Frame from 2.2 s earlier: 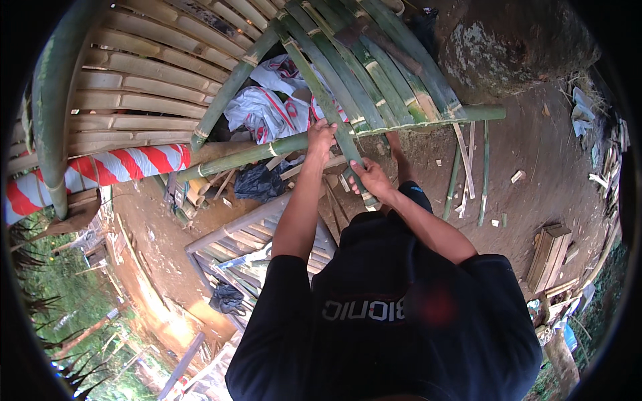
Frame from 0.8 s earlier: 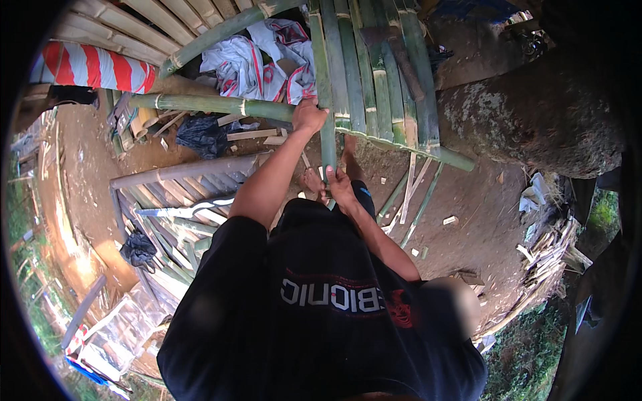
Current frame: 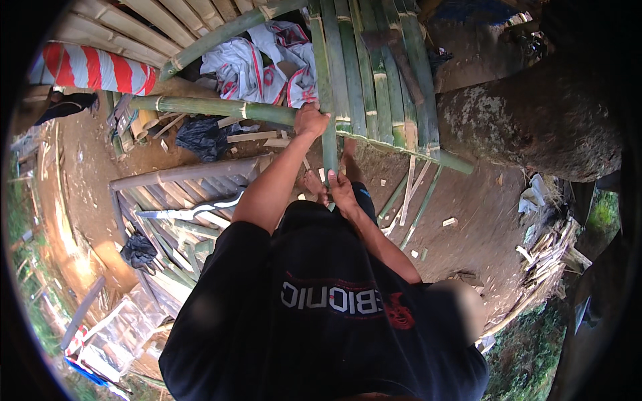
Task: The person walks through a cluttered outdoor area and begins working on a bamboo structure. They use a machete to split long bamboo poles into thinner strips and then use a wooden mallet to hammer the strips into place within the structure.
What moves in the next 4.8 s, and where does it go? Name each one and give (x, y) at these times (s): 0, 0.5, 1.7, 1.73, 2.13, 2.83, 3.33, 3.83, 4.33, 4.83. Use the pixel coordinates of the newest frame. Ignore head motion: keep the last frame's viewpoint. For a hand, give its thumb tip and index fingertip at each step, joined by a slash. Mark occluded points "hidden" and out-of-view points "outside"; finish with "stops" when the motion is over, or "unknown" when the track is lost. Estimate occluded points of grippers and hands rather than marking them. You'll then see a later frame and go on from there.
long green bamboo slat: (325, 92) (325, 93) (325, 105) (329, 105) (326, 110) (327, 126) stops
left hand: (328, 115)/(318, 108) (328, 116)/(317, 108) (433, 379)/(480, 333) (432, 382)/(478, 335) (279, 206)/(285, 190) (315, 235)/(314, 231) (348, 216)/(351, 210) (346, 203)/(347, 198) (341, 219)/(343, 215) (335, 240)/(337, 236)
right hand: (329, 171)/(325, 178) (330, 170)/(323, 178) (329, 167)/(325, 174) (330, 167)/(326, 173) (337, 167)/(334, 175) (396, 188)/(397, 191) (409, 176)/(413, 178) (421, 177)/(423, 178) (408, 187)/(413, 186) (400, 190)/(404, 188)

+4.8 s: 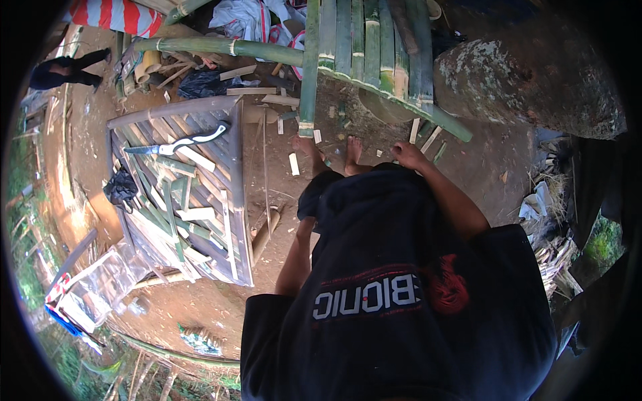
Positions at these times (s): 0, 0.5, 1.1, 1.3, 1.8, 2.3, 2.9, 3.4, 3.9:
left hand: (313, 193)/(316, 191) (325, 159)/(328, 157) (332, 159)/(334, 158) (332, 161)/(335, 159) (334, 167)/(336, 166) (332, 174)/(335, 172) (334, 167)/(337, 166) stops

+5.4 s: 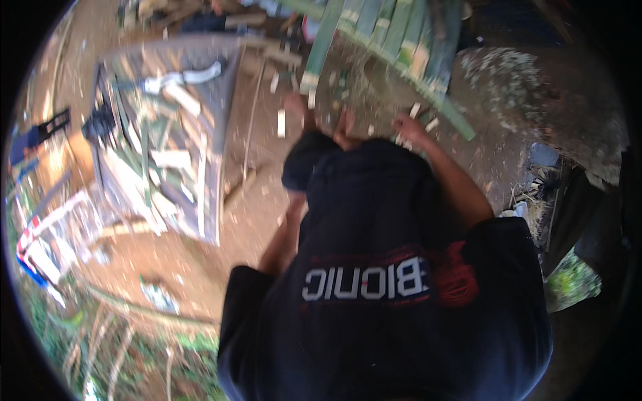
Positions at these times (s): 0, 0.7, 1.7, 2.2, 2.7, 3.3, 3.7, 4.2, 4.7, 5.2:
long green bamboo slat: (323, 40) (323, 40) (323, 40) (323, 40) (323, 40) outside stops
wooden-handled hatchet: (436, 18) (436, 18) (436, 18) outside outside (398, 11) (386, 8) (353, 5) (366, 3) (362, 4)
left hand: (314, 167)/(317, 166) (280, 186)/(287, 185) (302, 30)/(305, 32) (308, 28)/(309, 26) (323, 17)/(322, 17) (328, 17)/(329, 11) stops
right hand: (393, 123)/(394, 123) (355, 112)/(353, 114) (321, 32)/(314, 39) (412, 8)/(424, 9) (425, 4)/(439, 3) (391, 35)/(399, 34) (380, 32)/(389, 34) (355, 22)/(367, 32) (361, 21)/(370, 35) (359, 23)/(369, 37)

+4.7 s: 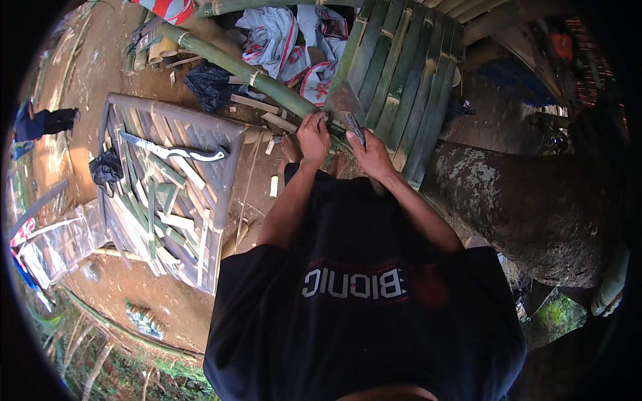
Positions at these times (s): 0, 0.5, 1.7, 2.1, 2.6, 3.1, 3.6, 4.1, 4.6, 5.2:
long green bamboo slat: (341, 75) (338, 78) (341, 78) (335, 101) (333, 98) (332, 97) (330, 98) (330, 96) (330, 98) (331, 103)
wooden-handled hatchet: (354, 124) (350, 129) (348, 126) (358, 131) (358, 135) stops
left hand: (323, 119)/(324, 113) (322, 120)/(323, 114) (321, 121)/(323, 115) (316, 129)/(308, 128) (318, 143)/(312, 144) stops
right hand: (350, 135)/(357, 143) (347, 139)/(355, 147) (345, 137)/(353, 143) (355, 141)/(359, 151) (356, 145)/(362, 154) stops

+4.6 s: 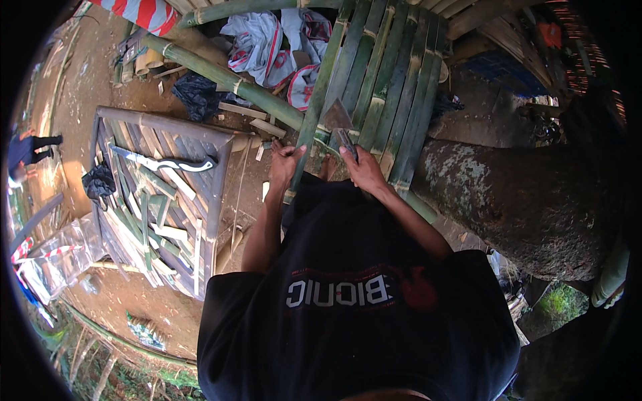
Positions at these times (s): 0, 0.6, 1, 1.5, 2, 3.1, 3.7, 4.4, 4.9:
long green bamboo slat: (317, 100) (317, 106) (317, 108) (315, 108) (317, 110) stops
wooden-handled hatchet: (345, 139) (346, 139) (341, 134) (332, 130) (344, 134) (346, 126) (340, 123) (336, 124) (336, 131)
right hand: (342, 150)/(349, 159) (341, 150)/(348, 159) (333, 143)/(340, 149) (328, 142)/(336, 146) (339, 145)/(344, 151) (336, 139)/(340, 144) (333, 138)/(340, 143) (331, 135)/(342, 142) (332, 142)/(341, 149)

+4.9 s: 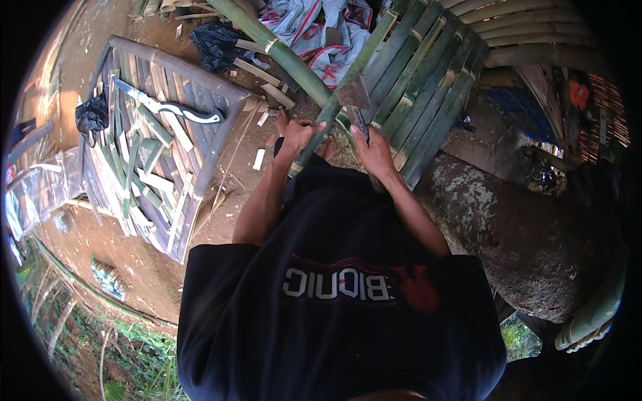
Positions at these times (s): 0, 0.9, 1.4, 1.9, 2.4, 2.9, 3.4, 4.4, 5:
long green bamboo slat: (339, 94) (339, 94) (338, 100) (338, 95) (339, 91) (337, 93) (350, 81) (356, 73) (358, 65)
wooden-handled hatchet: (359, 118) (356, 120) (360, 117) (360, 119) (364, 114) (353, 111) (340, 136) (382, 13) (405, 1)
left hand: (325, 124)/(318, 128) (326, 123)/(315, 127) (324, 123)/(316, 130) (327, 122)/(316, 121) (323, 125)/(314, 120) (314, 117)/(312, 121) (325, 142)/(332, 142) (360, 81)/(357, 82) (362, 87)/(359, 85)
right hand: (354, 128)/(358, 137) (353, 127)/(361, 132) (353, 126)/(359, 133) (352, 126)/(358, 133) (353, 123)/(359, 129) (350, 125)/(356, 131) (341, 156)/(347, 152) (384, 25)/(390, 10) (399, 1)/(409, 1)

